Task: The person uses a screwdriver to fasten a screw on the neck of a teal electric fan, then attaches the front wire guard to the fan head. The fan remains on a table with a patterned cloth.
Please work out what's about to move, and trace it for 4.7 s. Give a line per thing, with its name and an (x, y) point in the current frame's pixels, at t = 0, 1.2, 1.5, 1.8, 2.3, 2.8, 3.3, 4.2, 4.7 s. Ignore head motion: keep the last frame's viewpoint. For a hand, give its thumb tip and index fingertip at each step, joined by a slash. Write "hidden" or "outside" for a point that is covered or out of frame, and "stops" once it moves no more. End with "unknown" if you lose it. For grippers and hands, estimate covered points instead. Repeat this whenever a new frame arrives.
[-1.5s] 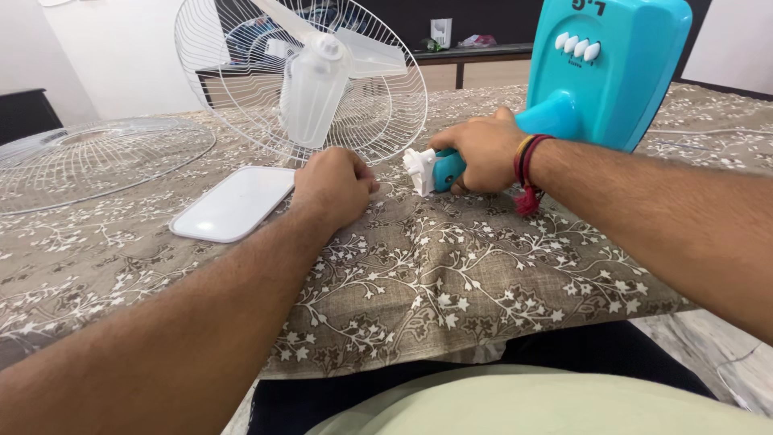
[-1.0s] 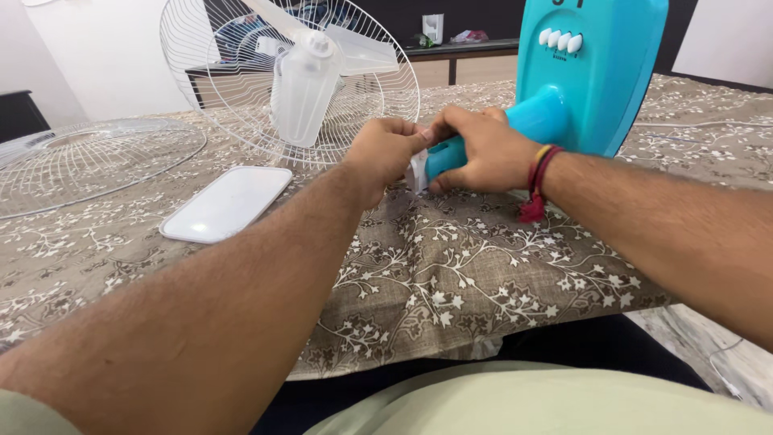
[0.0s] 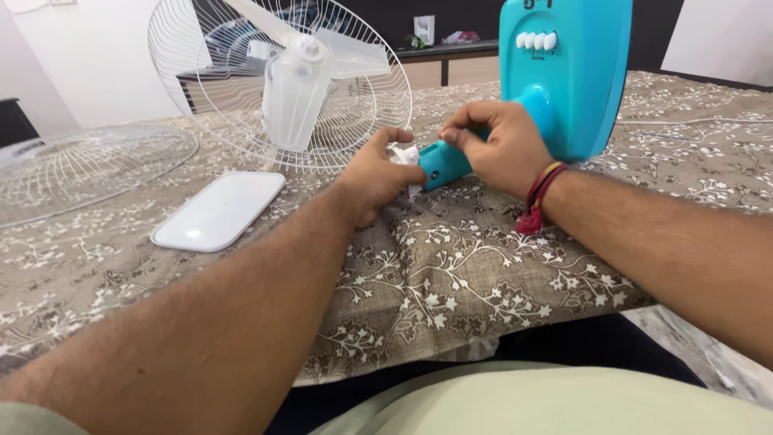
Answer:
teal fan base with neck: (541, 93) (527, 93) (523, 89) (523, 90) (522, 91) (518, 90) stops
left hand: (424, 182)/(411, 139) (432, 157)/(419, 146) (429, 155)/(418, 151) (430, 156)/(421, 152) (431, 158)/(422, 152) (429, 157)/(418, 152) (428, 155)/(416, 150) (424, 148)/(411, 150) (427, 148)/(415, 149)
right hand: (448, 135)/(444, 135) (447, 161)/(442, 161) (445, 162)/(440, 162) (444, 159)/(443, 163) (445, 156)/(446, 160) (444, 166)/(441, 152) (442, 173)/(439, 146) (463, 168)/(453, 156) (463, 168)/(455, 164)

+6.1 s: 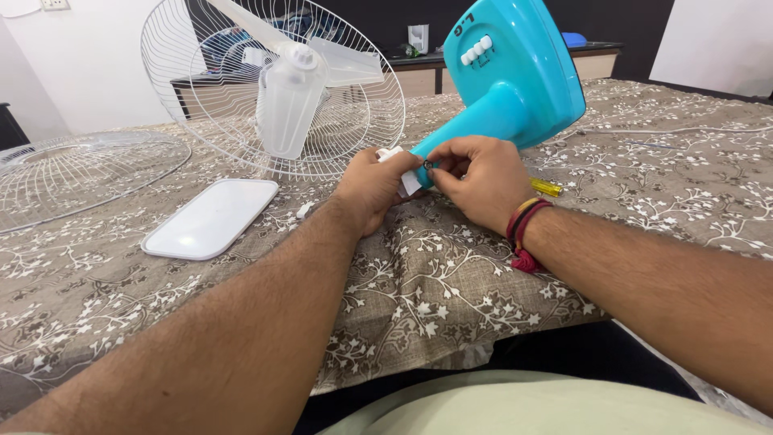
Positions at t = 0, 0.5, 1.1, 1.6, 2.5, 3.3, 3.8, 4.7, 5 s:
teal fan base with neck: (502, 98) (506, 99) (515, 98) (521, 99) stops
right hand: (432, 173)/(431, 161) (430, 170)/(438, 154) (440, 163)/(453, 160) (439, 165)/(449, 159) (443, 163)/(454, 158) (443, 161)/(451, 158) (436, 166)/(448, 158) stops

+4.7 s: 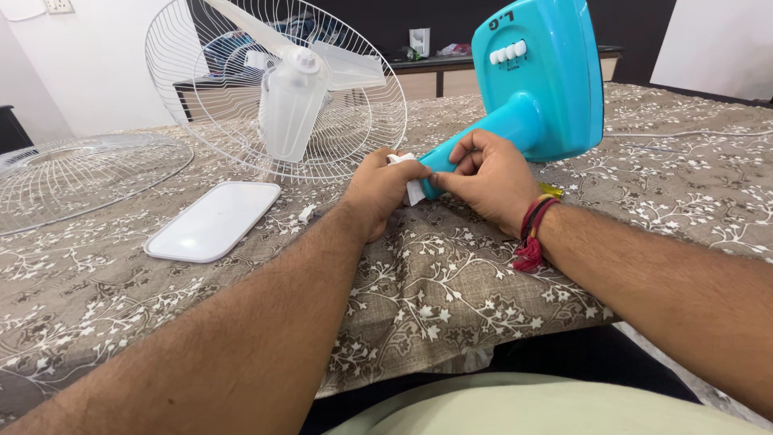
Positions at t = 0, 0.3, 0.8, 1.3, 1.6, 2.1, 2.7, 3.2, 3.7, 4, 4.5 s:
teal fan base with neck: (525, 103) (525, 103) (524, 104) (525, 104) (519, 105) (525, 101) (527, 103) (525, 103) (535, 106) (553, 108) (544, 103)
yellow screwdriver: (550, 190) (550, 190) (550, 190) (538, 178) (531, 170) (519, 158) (455, 153) (452, 154) (461, 155) (457, 147) (481, 132)
left hand: (424, 170)/(415, 162) (424, 171)/(416, 164) (424, 171)/(415, 164) (423, 170)/(413, 164) (419, 164)/(403, 154) (421, 168)/(399, 155) (423, 162)/(400, 146) (427, 175)/(398, 148) (422, 173)/(379, 137) (423, 178)/(387, 131) (413, 176)/(377, 137)
right hand: (437, 180)/(453, 166) (436, 175)/(450, 166) (438, 176)/(450, 167) (464, 155)/(477, 155) (520, 195)/(513, 188) (523, 143)/(524, 153) (437, 182)/(438, 138) (440, 178)/(434, 135) (452, 163)/(448, 145) (446, 155)/(443, 143) (450, 152)/(468, 134)

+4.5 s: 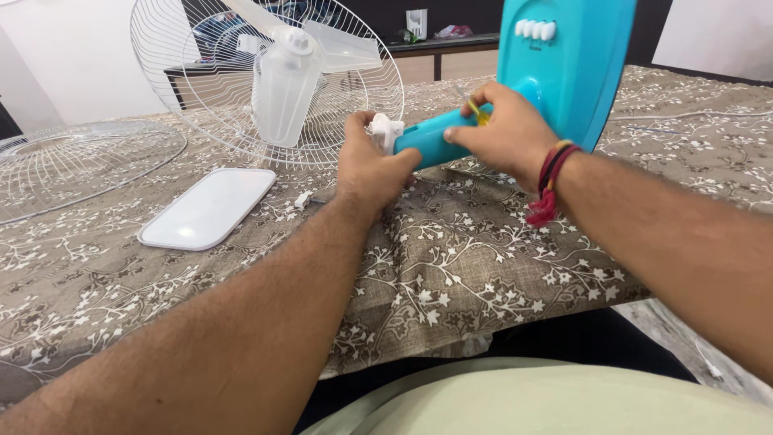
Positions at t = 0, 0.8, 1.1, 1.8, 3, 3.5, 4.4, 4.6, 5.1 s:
teal fan base with neck: (543, 82) (517, 86) (523, 83) (501, 79) (522, 79) (522, 79) (540, 95) (539, 95) (531, 93)
yellow screwdriver: (478, 114) (483, 123) (479, 127) (475, 121) (470, 123) (480, 119) (456, 93) (420, 87) (408, 76)
left hand: (409, 160)/(372, 120) (415, 142)/(384, 124) (419, 143)/(391, 123) (394, 124)/(404, 127) (395, 124)/(400, 129) (395, 126)/(396, 133) (393, 123)/(391, 136) (396, 140)/(392, 137) (398, 141)/(396, 144)
right hand: (447, 135)/(465, 116) (438, 126)/(436, 144) (433, 132)/(432, 141) (434, 135)/(440, 141) (419, 149)/(429, 136) (435, 138)/(444, 130) (464, 107)/(451, 93) (431, 92)/(444, 81) (406, 62)/(402, 49)

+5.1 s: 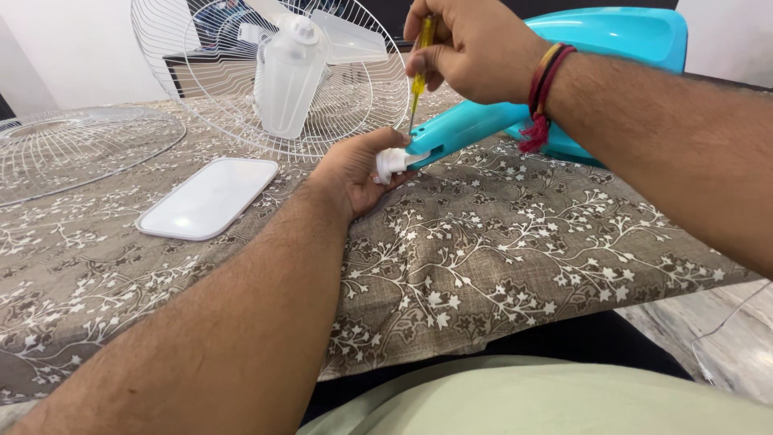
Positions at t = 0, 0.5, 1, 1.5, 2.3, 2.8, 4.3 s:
teal fan base with neck: (543, 92) (540, 94) (540, 94) (541, 94) (540, 94) (543, 95) (570, 70)
yellow screwdriver: (420, 70) (418, 73) (405, 76) (406, 78) (401, 78) (407, 78) (413, 93)
left hand: (406, 136)/(403, 140) (401, 138)/(399, 142) (406, 141)/(401, 143) (407, 140)/(404, 143) (404, 142)/(401, 145) (405, 146)/(399, 146) (421, 157)/(417, 121)
right hand: (418, 56)/(415, 42) (412, 56)/(409, 44) (397, 52)/(369, 53) (388, 57)/(363, 40) (392, 68)/(373, 48) (385, 57)/(368, 35) (428, 93)/(390, 73)

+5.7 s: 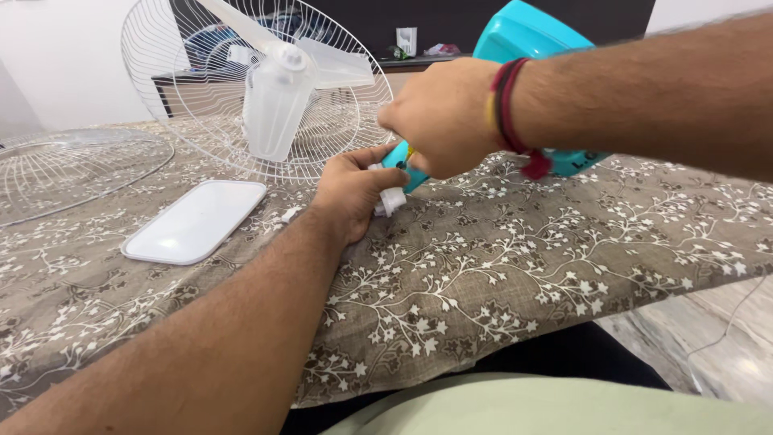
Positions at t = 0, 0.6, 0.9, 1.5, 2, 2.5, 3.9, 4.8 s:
teal fan base with neck: (525, 54) (524, 61) (522, 61) (505, 89) (519, 105) (534, 101) (542, 114) (512, 107)
yellow screwdriver: (409, 152) (435, 138) (446, 131) (466, 119) (484, 128) (494, 127) (488, 126) (516, 174)
left hand: (406, 181)/(404, 150) (409, 175)/(406, 156) (408, 178)/(405, 158) (401, 174)/(400, 160) (394, 165)/(402, 155) (413, 156)/(408, 154) (407, 192)/(396, 150) (416, 173)/(394, 184)
right hand: (424, 161)/(408, 132) (420, 171)/(425, 154) (428, 171)/(426, 158) (451, 147)/(461, 146) (447, 138)/(453, 153) (448, 124)/(458, 140) (458, 127)/(454, 146) (517, 191)/(523, 180)

